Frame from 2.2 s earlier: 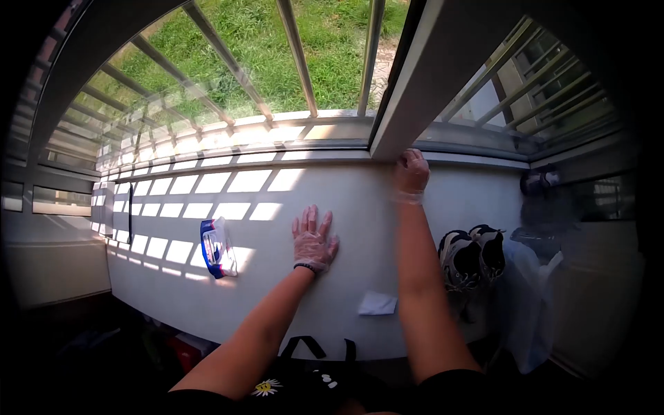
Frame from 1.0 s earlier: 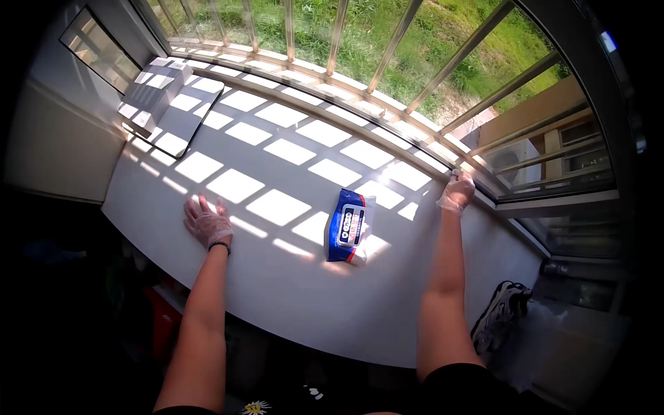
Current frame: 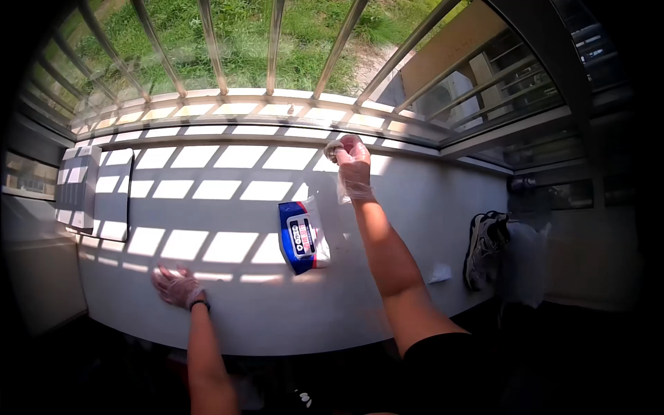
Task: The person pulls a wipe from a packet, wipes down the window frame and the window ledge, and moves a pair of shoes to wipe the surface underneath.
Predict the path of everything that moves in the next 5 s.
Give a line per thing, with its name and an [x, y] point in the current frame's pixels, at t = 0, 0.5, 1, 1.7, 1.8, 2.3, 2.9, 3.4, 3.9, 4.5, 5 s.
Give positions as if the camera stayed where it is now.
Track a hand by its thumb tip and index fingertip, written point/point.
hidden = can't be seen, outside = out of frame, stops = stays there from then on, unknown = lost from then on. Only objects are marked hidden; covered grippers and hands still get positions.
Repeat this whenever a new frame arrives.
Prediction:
small dirty crumpled wipe: [333, 150] [409, 147] [227, 133] [107, 137] [98, 138] [77, 147] [77, 147] hidden hidden [65, 140] [66, 142]
left hand: [178, 268]/[158, 266] [179, 268]/[157, 265] [177, 268]/[154, 265] [99, 274]/[87, 270] stops
right hand: [337, 145]/[337, 140] [408, 145]/[408, 144] [230, 134]/[232, 136] [106, 139]/[112, 139] [98, 140]/[103, 140] [78, 152]/[82, 152] [78, 151]/[91, 138] [60, 178]/[62, 174] [53, 203]/[59, 199] [65, 141]/[67, 142] [67, 147]/[70, 144]

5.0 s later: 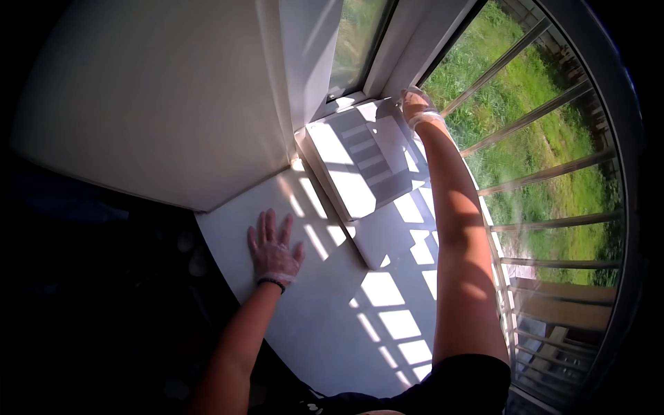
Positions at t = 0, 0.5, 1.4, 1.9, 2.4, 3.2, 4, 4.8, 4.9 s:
small dirty crumpled wipe: [406, 93] [391, 163] [347, 307] [344, 309] [400, 308] [240, 196] hidden [282, 272] [267, 219]
left hand: [300, 242]/[287, 214] [298, 244]/[286, 215] [299, 242]/[287, 215] [298, 252]/[284, 226] [251, 308]/[234, 302] [254, 302]/[254, 300] [260, 300]/[270, 296] [254, 300]/[251, 297] [252, 301]/[252, 300]
right hand: [404, 100]/[403, 99] [420, 132]/[420, 134] [341, 314]/[340, 306] [343, 316]/[341, 312] [400, 309]/[399, 309] [234, 203]/[232, 198] [194, 202]/[196, 196] [283, 258]/[278, 258] [259, 217]/[254, 214]

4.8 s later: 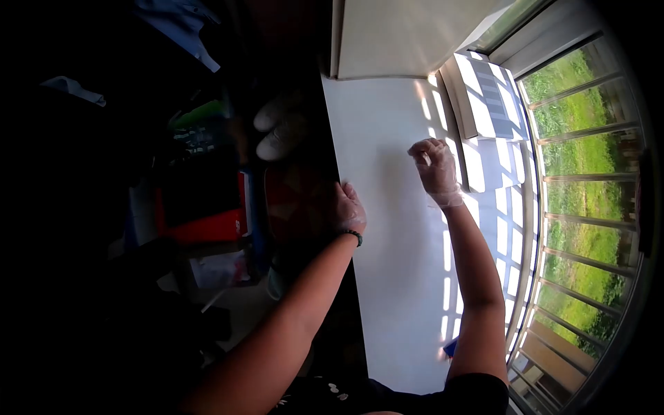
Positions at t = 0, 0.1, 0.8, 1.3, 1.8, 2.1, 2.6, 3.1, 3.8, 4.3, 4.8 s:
small dirty crumpled wipe: [414, 153] [407, 107] [379, 256] [392, 398] outside outside [289, 405] hidden hidden hidden hidden
white wipe: hidden hidden hidden outside outside outside [419, 393] [419, 397] outside outside [382, 413]
left hand: [350, 185]/[343, 184] [350, 184]/[346, 186] [297, 236]/[299, 228] [373, 388]/[381, 384] outside outside [294, 409]/[293, 396] [212, 383]/[210, 379] outside/[242, 413] outside outside
right hand: [422, 139]/[418, 136] [400, 102]/[397, 97] [385, 280]/[374, 274] [394, 403]/[395, 395] outside outside [417, 411]/[421, 408] [405, 413]/[404, 413] outside outside outside

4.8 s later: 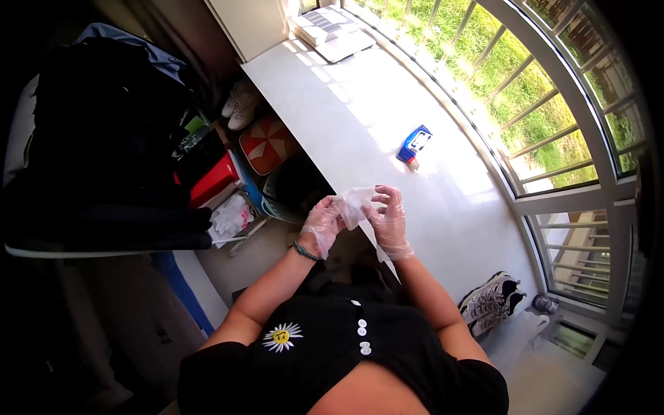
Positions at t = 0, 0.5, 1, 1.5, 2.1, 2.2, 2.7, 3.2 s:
white wipe: [354, 204] [343, 190] [357, 193] [340, 216] [357, 210] [355, 211] [379, 211] [386, 202]
torn-off piece of white wipe: hidden hidden [407, 200] [511, 260] [510, 237] [519, 243] [525, 249] [539, 290]
left hand: [340, 202]/[341, 199] [320, 168]/[327, 169] [340, 171]/[353, 172] [354, 193]/[359, 200] [378, 189]/[377, 200] [375, 187]/[376, 197] [398, 191]/[402, 201] [404, 185]/[406, 194]
right hand: [362, 211]/[374, 190] [350, 188]/[350, 188] [426, 207]/[419, 206] [513, 256]/[510, 257] [512, 237]/[514, 236] [517, 239]/[519, 238] [524, 247]/[521, 247] [540, 290]/[538, 291]

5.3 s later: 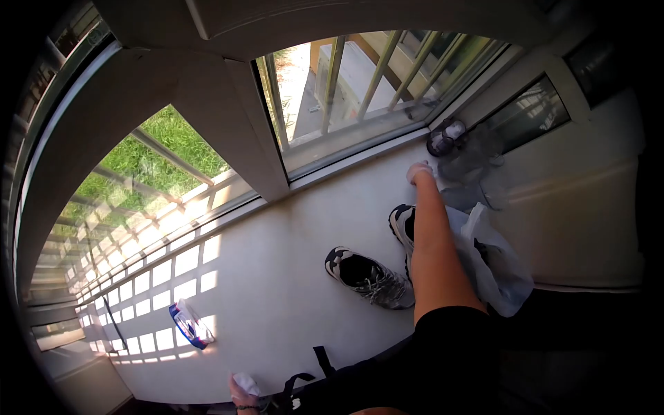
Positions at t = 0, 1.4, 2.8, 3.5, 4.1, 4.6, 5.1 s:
white wipe: [247, 384] [249, 389] [160, 382] stops
torn-off piece of white wipe: [423, 165] hidden [198, 252] [125, 285] [127, 343] [106, 305] [141, 276]
left hand: [229, 373]/[238, 371] [227, 381]/[236, 382] [146, 387]/[143, 384] [144, 383]/[135, 382] stops
right hand: [414, 180]/[414, 177] [242, 241]/[242, 241] [193, 249]/[195, 251] [126, 289]/[123, 282] [130, 343]/[128, 343] [107, 311]/[110, 313] [143, 273]/[148, 276]

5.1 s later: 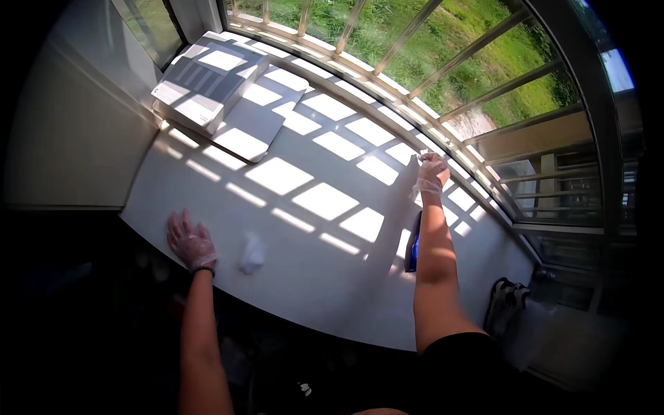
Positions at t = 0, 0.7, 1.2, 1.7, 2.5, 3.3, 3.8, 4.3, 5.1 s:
torn-off piece of white wipe: [423, 158] [288, 138] [319, 161] [304, 110] [280, 86] [206, 174] [157, 122] [158, 127] [158, 135]
left hand: [204, 219]/[190, 204] [204, 222]/[188, 205] [204, 222]/[187, 205] [205, 223]/[188, 206] [204, 221]/[186, 205] [203, 225]/[183, 209] [158, 218]/[138, 219] stops
right hand: [444, 167]/[441, 173] [285, 146]/[282, 142] [311, 175]/[311, 175] [302, 121]/[297, 122] [294, 75]/[293, 72] [210, 172]/[210, 173] [158, 135]/[153, 121] [167, 130]/[166, 116] [156, 141]/[156, 138]

